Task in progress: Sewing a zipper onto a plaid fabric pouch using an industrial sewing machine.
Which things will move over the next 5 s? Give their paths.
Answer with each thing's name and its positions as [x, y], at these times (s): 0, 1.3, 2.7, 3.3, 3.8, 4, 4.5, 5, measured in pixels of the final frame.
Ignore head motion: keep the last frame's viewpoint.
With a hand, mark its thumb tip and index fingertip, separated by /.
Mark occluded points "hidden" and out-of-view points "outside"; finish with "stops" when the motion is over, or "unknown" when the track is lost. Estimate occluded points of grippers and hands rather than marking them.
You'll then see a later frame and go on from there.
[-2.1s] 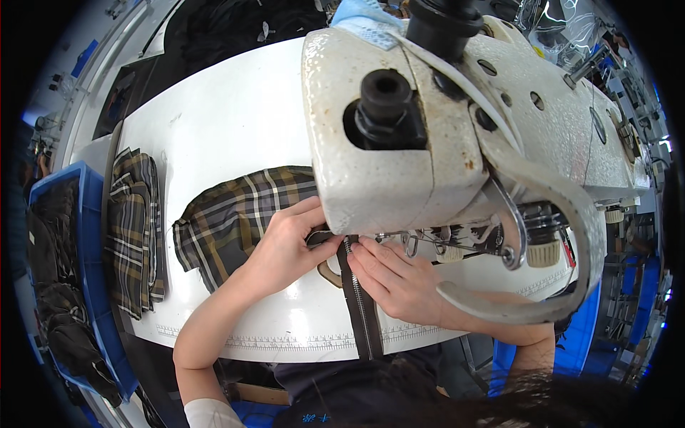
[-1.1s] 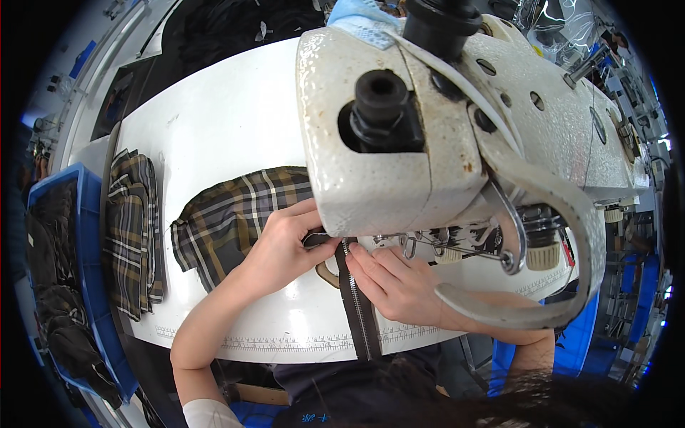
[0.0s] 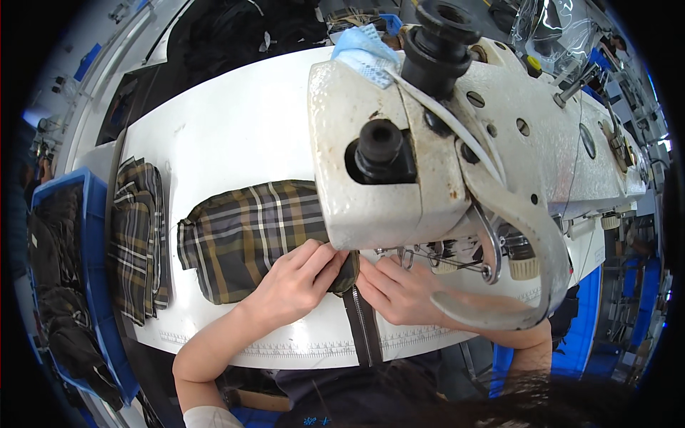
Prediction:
plaid fabric pouch panel: [265, 235] [255, 208] [230, 217] [230, 218] [224, 221] [215, 227] [217, 225] [212, 233]
dark zipper tape with metal teeth: [361, 316] [367, 306] [372, 312] [370, 311] [376, 311] [368, 312] stops
left hand: [322, 275]/[338, 248] [336, 247]/[354, 231] [327, 255]/[338, 237] [328, 260]/[350, 241] [324, 262]/[337, 244] [332, 260]/[348, 247] [342, 251]/[355, 243] [341, 246]/[352, 236]
right hand: [376, 283]/[364, 273] [369, 274]/[358, 266] [376, 285]/[363, 264] [384, 265]/[369, 253] [387, 281]/[373, 262] [398, 291]/[394, 278] [399, 294]/[407, 292] [390, 283]/[372, 262]

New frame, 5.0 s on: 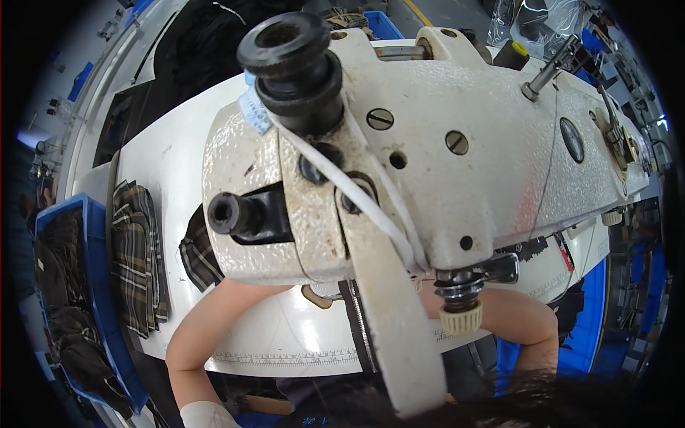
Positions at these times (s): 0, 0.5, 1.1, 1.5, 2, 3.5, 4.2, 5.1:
plaid fabric pouch panel: [199, 253] [216, 273] [294, 343] [307, 346] [307, 348] [285, 299] [285, 301] [255, 288]
left hand: [324, 257]/[334, 247] [322, 276]/[334, 263] [336, 278]/[344, 265] [341, 279]/[345, 266] [340, 288]/[344, 275] [319, 341]/[324, 320] [332, 344]/[350, 324] [314, 292]/[329, 263]
right hand: [377, 291]/[356, 271] [376, 287]/[358, 270] [371, 289]/[361, 276] [374, 287]/[360, 274] [375, 285]/[367, 277] [382, 333]/[378, 316] [373, 339]/[379, 324] [379, 293]/[376, 285]

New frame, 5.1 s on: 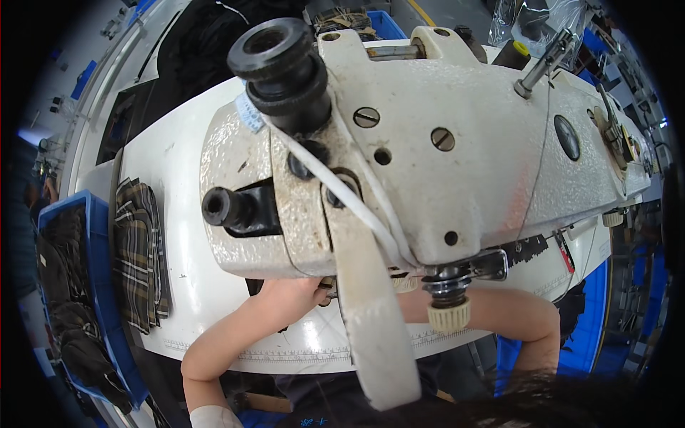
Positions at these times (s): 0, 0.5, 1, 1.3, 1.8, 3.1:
dark zipper tape with metal teeth: hidden [360, 300] [357, 315] [353, 313] [355, 335] hidden
left hand: [314, 290]/[329, 262] [315, 325]/[320, 296] [285, 294]/[291, 278] [295, 312]/[331, 299] [326, 338]/[355, 302] [281, 288]/[295, 266]
right hand: [379, 293]/[376, 284] [380, 326]/[374, 308] [378, 323]/[368, 304] [380, 329]/[371, 311] [382, 333]/[372, 316] [373, 291]/[360, 275]

